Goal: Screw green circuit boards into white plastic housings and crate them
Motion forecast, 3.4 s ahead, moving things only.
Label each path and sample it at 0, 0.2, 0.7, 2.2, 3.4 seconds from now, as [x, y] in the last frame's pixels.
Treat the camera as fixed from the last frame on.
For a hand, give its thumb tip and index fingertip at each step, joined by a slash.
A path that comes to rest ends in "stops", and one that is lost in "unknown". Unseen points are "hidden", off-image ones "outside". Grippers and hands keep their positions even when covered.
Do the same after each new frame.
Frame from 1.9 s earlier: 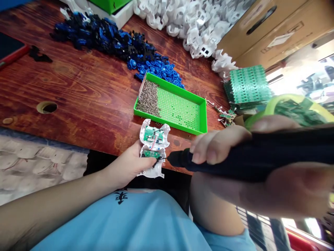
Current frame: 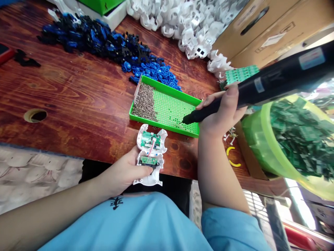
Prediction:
black electric screwdriver: [261, 85] [261, 89] hidden [243, 114] [258, 90]

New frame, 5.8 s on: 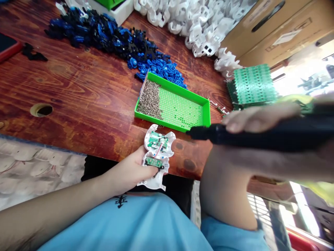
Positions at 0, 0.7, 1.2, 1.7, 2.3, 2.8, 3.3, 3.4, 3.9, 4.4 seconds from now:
black electric screwdriver: [261, 135] [275, 90] [273, 104] [267, 121] hidden [294, 198] [321, 196] stops
white housing with wired circuit boards: [157, 157] [157, 157] [157, 155] [155, 154] [156, 153] [155, 156] [166, 193] [176, 206] [187, 206] [185, 214]
left hand: [163, 170]/[165, 150] [162, 171]/[164, 151] [165, 169]/[163, 146] [162, 169]/[165, 139] [166, 168]/[165, 138] [164, 173]/[162, 151] [169, 208]/[172, 180] [171, 214]/[178, 182] [188, 220]/[185, 180] [179, 220]/[189, 184]

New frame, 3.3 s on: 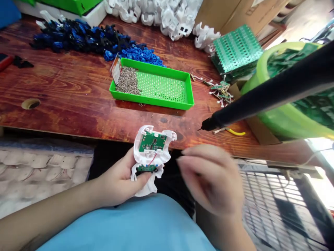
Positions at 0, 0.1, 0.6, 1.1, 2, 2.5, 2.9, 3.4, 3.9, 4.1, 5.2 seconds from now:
white housing with wired circuit boards: [150, 159] [157, 164] [168, 164] [166, 170] [162, 170] [161, 170] [160, 168] [158, 166] [156, 166] [156, 169] [177, 179]
left hand: [153, 171]/[157, 148] [156, 177]/[162, 148] [173, 178]/[169, 144] [165, 181]/[170, 145] [160, 182]/[169, 150] [159, 182]/[169, 151] [158, 179]/[168, 151] [158, 176]/[165, 150] [153, 177]/[160, 155] [152, 182]/[161, 162] [182, 190]/[181, 160]
right hand: [186, 157]/[189, 150] [178, 168]/[170, 162] [178, 190]/[171, 185] [185, 181]/[175, 170] [175, 179]/[166, 170] [176, 177]/[169, 171] [175, 171]/[168, 167] [173, 166]/[168, 164] [169, 167]/[164, 163] [169, 168]/[165, 167] [194, 178]/[189, 173]

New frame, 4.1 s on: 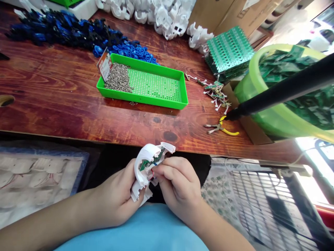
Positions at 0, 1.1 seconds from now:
white housing with wired circuit boards: [147, 172] [169, 183]
left hand: [143, 187]/[153, 165] [175, 196]/[174, 162]
right hand: [161, 171]/[155, 170] [187, 182]/[182, 176]

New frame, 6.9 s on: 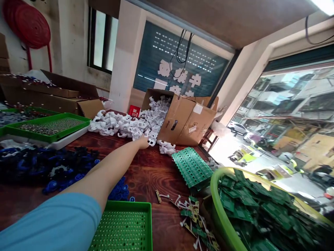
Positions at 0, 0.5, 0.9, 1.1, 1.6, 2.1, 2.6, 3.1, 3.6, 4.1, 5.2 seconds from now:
left hand: [151, 144]/[150, 140] [144, 146]/[144, 140] unknown

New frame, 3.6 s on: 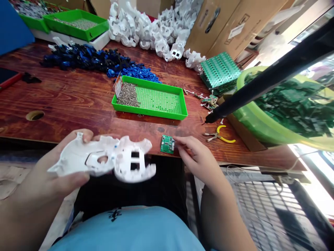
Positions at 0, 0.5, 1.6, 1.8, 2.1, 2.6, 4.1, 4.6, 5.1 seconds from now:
white plastic housing: [107, 158] [111, 141] [126, 167] [126, 167] [126, 172] [130, 173] [87, 125] [87, 140] [117, 166]
green circuit board: [168, 144] [171, 129] [139, 151] [139, 151] [133, 157] [134, 161] [98, 114] [95, 121] [121, 141]
small blue plastic piece: hidden hidden hidden hidden hidden hidden [100, 66] [108, 133] [124, 171]
left hand: [94, 160]/[90, 139] [109, 168]/[91, 154] [127, 158]/[136, 140] [130, 164]/[135, 143] [135, 159]/[137, 149] [134, 165]/[136, 153] [98, 121]/[105, 114] [86, 127]/[105, 122] [109, 138]/[133, 137]
right hand: [181, 146]/[172, 137] [177, 140]/[176, 139] [150, 162]/[147, 159] [149, 163]/[146, 158] [146, 168]/[140, 162] [138, 164]/[146, 164] [101, 71]/[102, 68] [114, 140]/[101, 130] [129, 175]/[125, 172]

